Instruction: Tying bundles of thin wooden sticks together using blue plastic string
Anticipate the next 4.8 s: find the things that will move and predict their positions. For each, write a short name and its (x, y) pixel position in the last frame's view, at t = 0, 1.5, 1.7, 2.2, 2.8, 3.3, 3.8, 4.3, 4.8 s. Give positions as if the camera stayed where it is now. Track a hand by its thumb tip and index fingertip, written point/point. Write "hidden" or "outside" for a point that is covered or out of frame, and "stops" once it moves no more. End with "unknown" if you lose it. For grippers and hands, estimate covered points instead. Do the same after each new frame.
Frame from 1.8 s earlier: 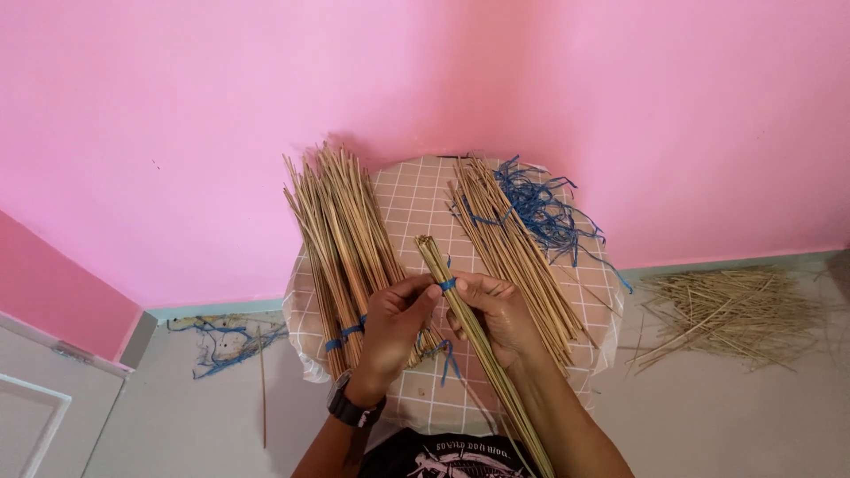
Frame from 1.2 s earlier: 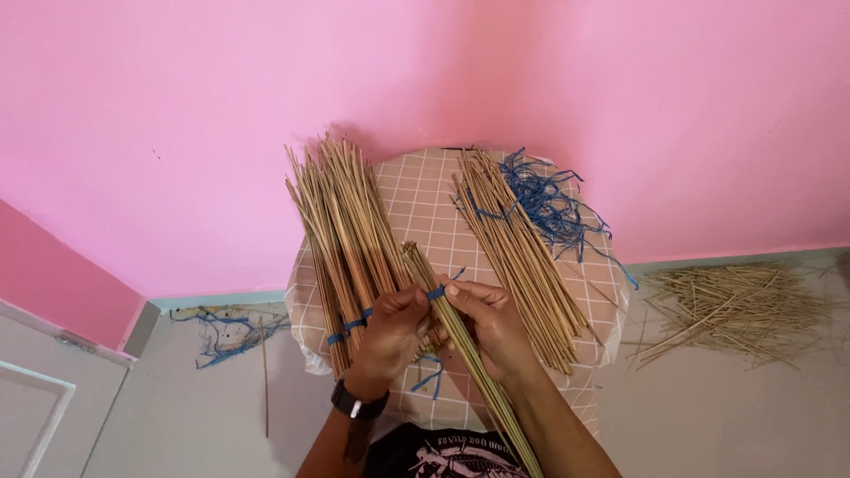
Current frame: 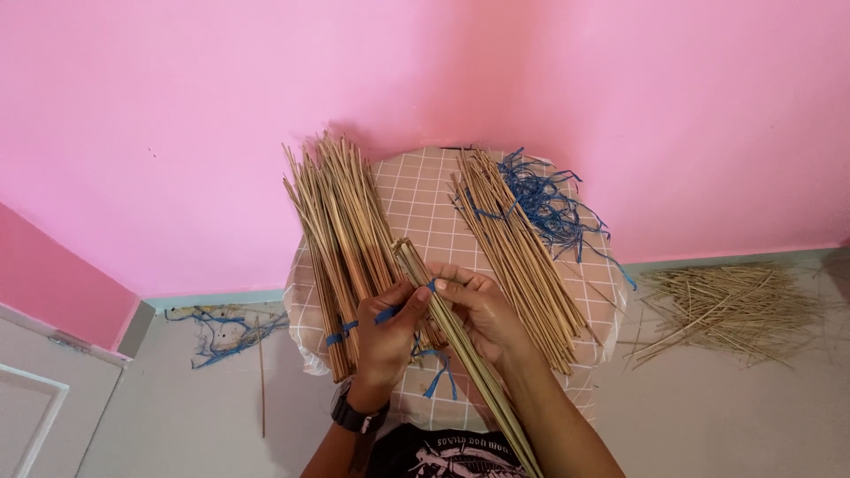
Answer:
bundle of thin wooden sticks: (467, 356) (466, 360) (465, 363) (467, 360) (470, 363) (480, 362) (507, 367) (510, 400) (527, 389)
blue plastic string: (425, 289) (417, 294) (416, 297) (429, 288) (434, 285) (442, 284) (444, 282) (435, 335) (469, 312)
left hand: (424, 284)/(428, 324) (383, 278)/(399, 276) (382, 276)/(400, 277) (413, 283)/(429, 300) (420, 283)/(435, 296) (426, 278)/(439, 294) (418, 289)/(429, 280) (442, 319)/(446, 314) (448, 303)/(461, 307)
right hand: (438, 284)/(432, 275) (436, 314)/(427, 291) (435, 318)/(427, 296) (433, 314)/(428, 291) (434, 311)/(439, 288) (444, 300)/(429, 297) (459, 301)/(443, 286) (452, 350)/(439, 366) (482, 336)/(465, 338)

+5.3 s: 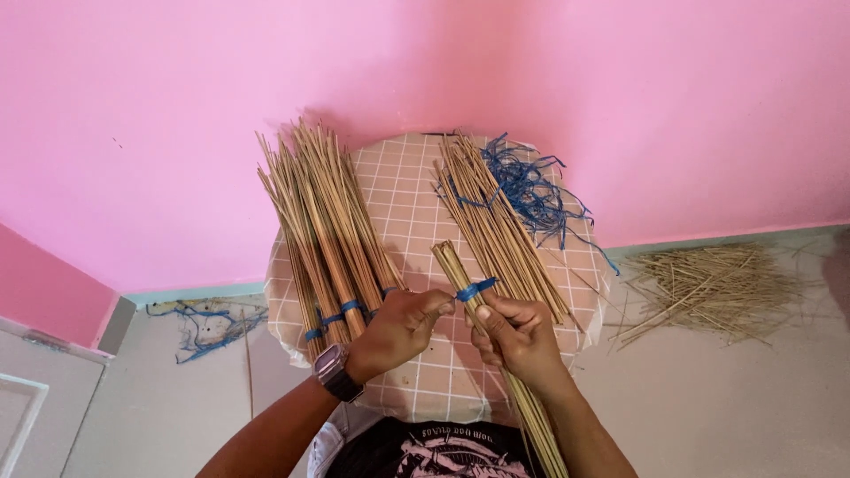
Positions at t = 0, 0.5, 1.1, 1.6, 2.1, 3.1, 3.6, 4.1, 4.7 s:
bundle of thin wooden sticks: (509, 368) (513, 396) (509, 417) (489, 388) (493, 376) (434, 369) (432, 368) (435, 373) (441, 376)
blue plastic string: (469, 291) (464, 314) (458, 346) (453, 309) (457, 298) (390, 295) (392, 291) (395, 304) (398, 307)
left hand: (445, 301)/(450, 314) (449, 310)/(437, 322) (461, 332)/(458, 328) (444, 314)/(440, 325) (431, 324)/(448, 316) (376, 296)/(384, 287) (382, 315)/(384, 292) (385, 321)/(388, 295) (393, 313)/(399, 302)
right hand: (481, 315)/(470, 293) (454, 331)/(448, 352) (470, 366)/(457, 382) (464, 329)/(447, 329) (466, 318)/(453, 302) (392, 291)/(392, 287) (398, 294)/(399, 283) (409, 317)/(386, 298) (397, 317)/(395, 296)

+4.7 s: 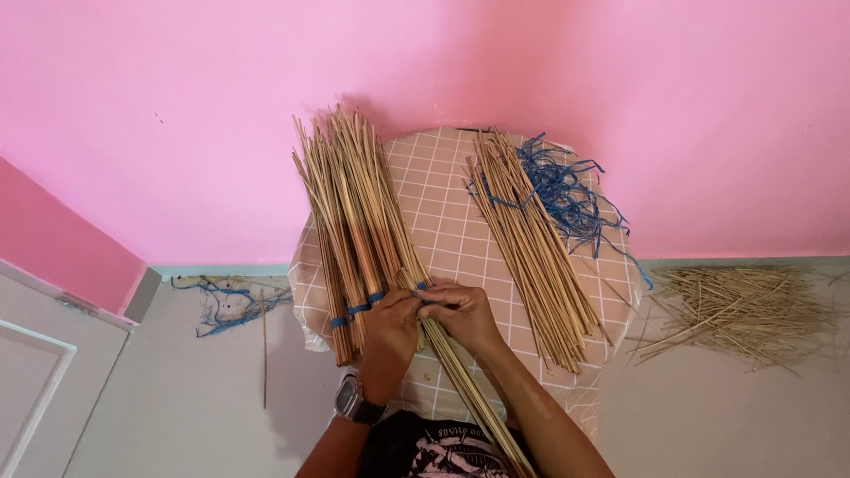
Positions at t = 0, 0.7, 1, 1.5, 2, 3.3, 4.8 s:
blue plastic string: (422, 304) (417, 306) (418, 311) hidden hidden (424, 301) (441, 282)
left hand: (418, 310)/(425, 300) (411, 296)/(418, 299) (415, 297)/(416, 314) (414, 295)/(421, 310) (422, 300)/(421, 296) (414, 295)/(415, 304) (439, 290)/(425, 282)
right hand: (420, 314)/(419, 293) (421, 298)/(418, 302) (425, 306)/(415, 307) (420, 299)/(420, 295) (425, 298)/(422, 299) (424, 311)/(432, 300) (444, 279)/(457, 271)

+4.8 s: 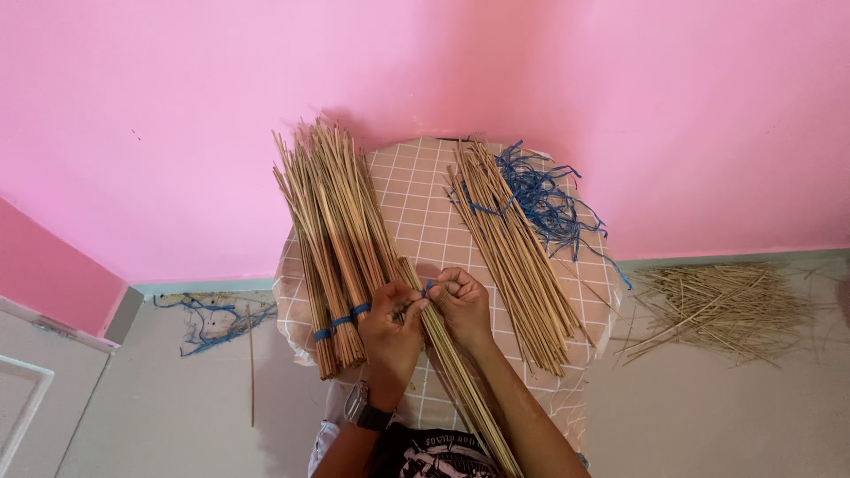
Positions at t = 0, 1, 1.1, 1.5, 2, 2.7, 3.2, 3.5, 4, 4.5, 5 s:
bundle of thin wooden sticks: (458, 372) (459, 376) (459, 375) (457, 378) (454, 379) (432, 386) stops
blue plastic string: (426, 288) (428, 299) (427, 299) (426, 304) (421, 306) (391, 322) (392, 320) (390, 320) (385, 318) (383, 315) (391, 318)
left hand: (424, 297)/(409, 289) (423, 306)/(407, 297) (423, 301)/(413, 298) (420, 307)/(411, 300) (416, 311)/(414, 301) (396, 325)/(384, 306) (387, 319)/(384, 295) (387, 318)/(384, 298) (382, 303)/(388, 300) (396, 308)/(387, 311) (383, 305)/(393, 311)
right hand: (429, 285)/(442, 277) (427, 294)/(425, 291) (425, 296)/(423, 294) (427, 297)/(425, 301) (427, 301)/(420, 305) (401, 322)/(393, 320) (402, 326)/(394, 318) (394, 320)/(387, 309) (391, 315)/(392, 313) stops

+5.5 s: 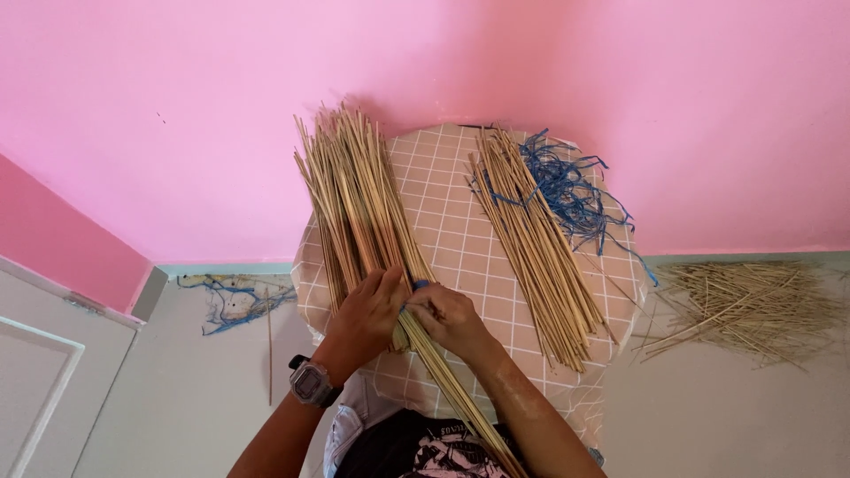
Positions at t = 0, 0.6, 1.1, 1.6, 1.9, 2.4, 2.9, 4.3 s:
bundle of thin wooden sticks: (448, 378) (451, 378) (453, 378) (450, 377) (450, 379) (468, 385) (477, 384) (514, 404)
blue plastic string: (404, 307) (406, 303) (406, 303) (404, 304) (405, 303) (413, 307) (415, 301) (428, 342)
left hand: (396, 294)/(404, 281) (399, 302)/(406, 291) (400, 287)/(398, 305) (420, 306)/(399, 261) (413, 301)/(403, 269) (411, 314)/(397, 276) (422, 320)/(441, 295) (382, 274)/(401, 224)
right hand: (412, 307)/(409, 303) (419, 305)/(422, 288) (417, 303)/(425, 289) (429, 305)/(421, 305) (431, 343)/(429, 324) (437, 370)/(428, 335) (465, 330)/(439, 359) (483, 415)/(462, 384)

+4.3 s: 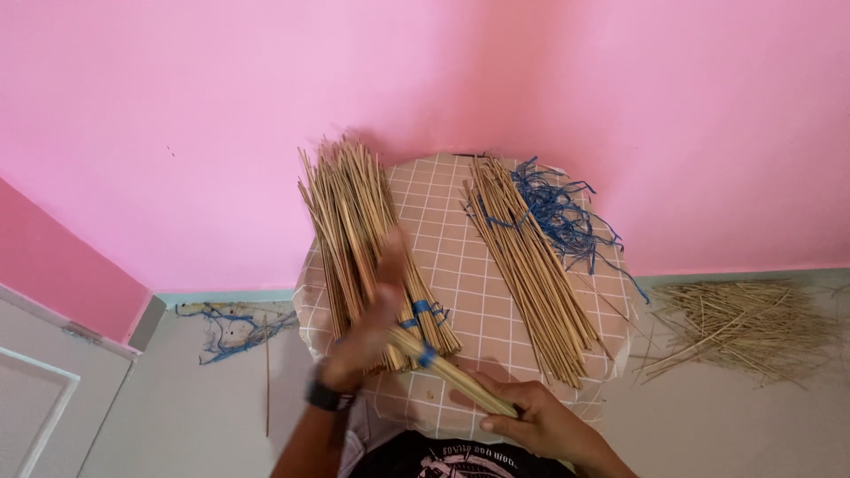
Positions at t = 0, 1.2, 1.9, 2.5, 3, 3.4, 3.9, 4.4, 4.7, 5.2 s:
bundle of thin wooden sticks: (511, 417) (686, 280) (622, 249) (586, 245) (432, 301) (344, 261) stops
blue plastic string: (426, 357) (516, 387) (517, 376) (515, 378) (485, 447) (402, 369) (368, 328) stops
left hand: (381, 291)/(399, 243) (502, 390)/(506, 368) (368, 366)/(374, 358) (355, 360)/(361, 347) (414, 336)/(415, 298) (347, 245)/(353, 246) (353, 239)/(332, 223) (312, 262)/(325, 248) (311, 278)/(322, 268) (315, 274)/(325, 260)
right hand: (482, 430)/(461, 399) (627, 329)/(591, 314) (542, 323)/(533, 332) (508, 339)/(510, 348) (448, 364)/(436, 376) (440, 429)/(422, 371) (471, 403)/(454, 377) (481, 387)/(466, 374) (472, 376)/(464, 348) (443, 292)/(427, 284)

